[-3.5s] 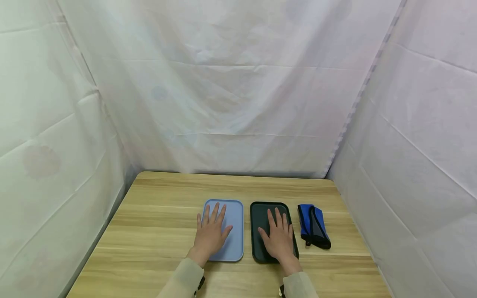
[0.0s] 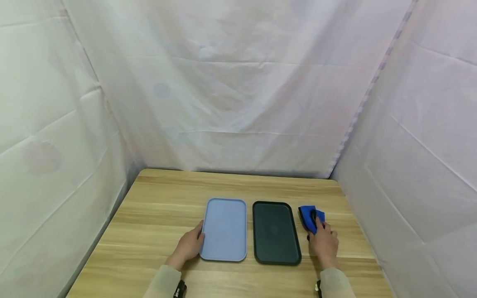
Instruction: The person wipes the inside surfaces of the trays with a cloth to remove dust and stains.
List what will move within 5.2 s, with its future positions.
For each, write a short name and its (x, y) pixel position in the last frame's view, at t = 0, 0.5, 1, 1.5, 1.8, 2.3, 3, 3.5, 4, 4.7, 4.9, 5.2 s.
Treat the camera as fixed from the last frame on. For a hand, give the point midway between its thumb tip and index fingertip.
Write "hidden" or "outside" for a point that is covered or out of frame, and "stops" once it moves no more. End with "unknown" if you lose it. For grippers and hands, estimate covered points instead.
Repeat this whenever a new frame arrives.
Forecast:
blue cloth with black trim: (312, 223) (314, 222) (316, 220) (296, 213) (282, 212) (266, 213) (247, 213) (238, 212) (236, 214) (229, 216) (228, 216) (225, 215)
right hand: (315, 226) (319, 227) (322, 225) (302, 215) (286, 214) (270, 214) (250, 214) (241, 214) (236, 216) (227, 217) (226, 217) (223, 218)

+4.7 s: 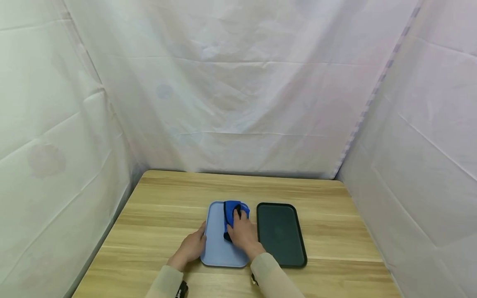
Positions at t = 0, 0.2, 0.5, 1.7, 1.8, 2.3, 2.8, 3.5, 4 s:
blue cloth with black trim: (233, 218) (232, 218) (229, 217) (220, 217) (220, 217) (217, 218) (216, 221) (215, 226) (216, 230)
right hand: (231, 219) (230, 219) (227, 219) (218, 221) (218, 221) (213, 222) (212, 226) (211, 233) (210, 238)

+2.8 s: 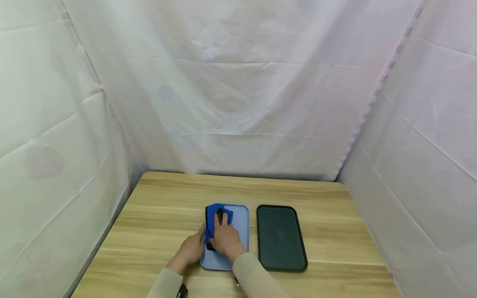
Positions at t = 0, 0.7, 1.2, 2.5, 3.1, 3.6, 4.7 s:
blue cloth with black trim: (215, 223) (215, 228) (215, 232) (216, 237) (220, 238) (224, 239) (232, 239)
right hand: (211, 228) (210, 235) (209, 241) (212, 246) (218, 247) (223, 248) (231, 248)

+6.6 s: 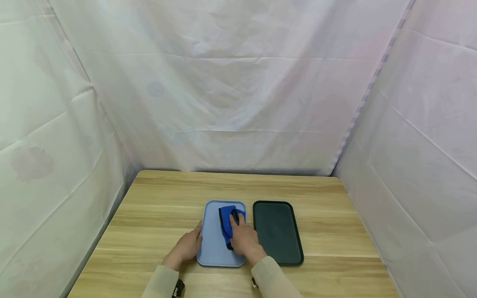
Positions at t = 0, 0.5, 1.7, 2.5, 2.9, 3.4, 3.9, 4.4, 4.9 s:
blue cloth with black trim: (230, 224) (230, 221) (230, 216) (222, 216) (219, 216) (215, 216) (213, 217) (213, 219) (212, 223)
right hand: (229, 229) (230, 224) (224, 220) (217, 220) (214, 219) (211, 220) (209, 221) (208, 224) (207, 228)

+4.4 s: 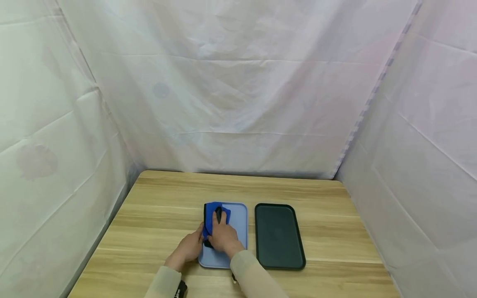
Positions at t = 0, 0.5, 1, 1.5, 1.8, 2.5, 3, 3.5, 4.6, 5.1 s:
blue cloth with black trim: (215, 221) (214, 225) (213, 228) (213, 231) (213, 232) (214, 235) (215, 237) (216, 238) (224, 238) (228, 238)
right hand: (210, 225) (209, 230) (209, 234) (209, 237) (208, 239) (209, 244) (213, 246) (216, 246) (224, 246) (228, 246)

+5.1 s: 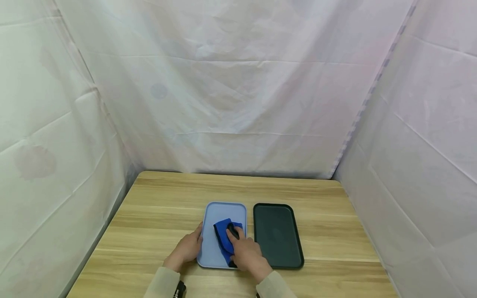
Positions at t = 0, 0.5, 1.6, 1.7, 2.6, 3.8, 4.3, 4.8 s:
blue cloth with black trim: (227, 238) (229, 237) (231, 229) (231, 228) (232, 222) (228, 218) (226, 218) (224, 218)
right hand: (227, 246) (228, 243) (229, 234) (230, 233) (229, 225) (224, 221) (221, 221) (218, 221)

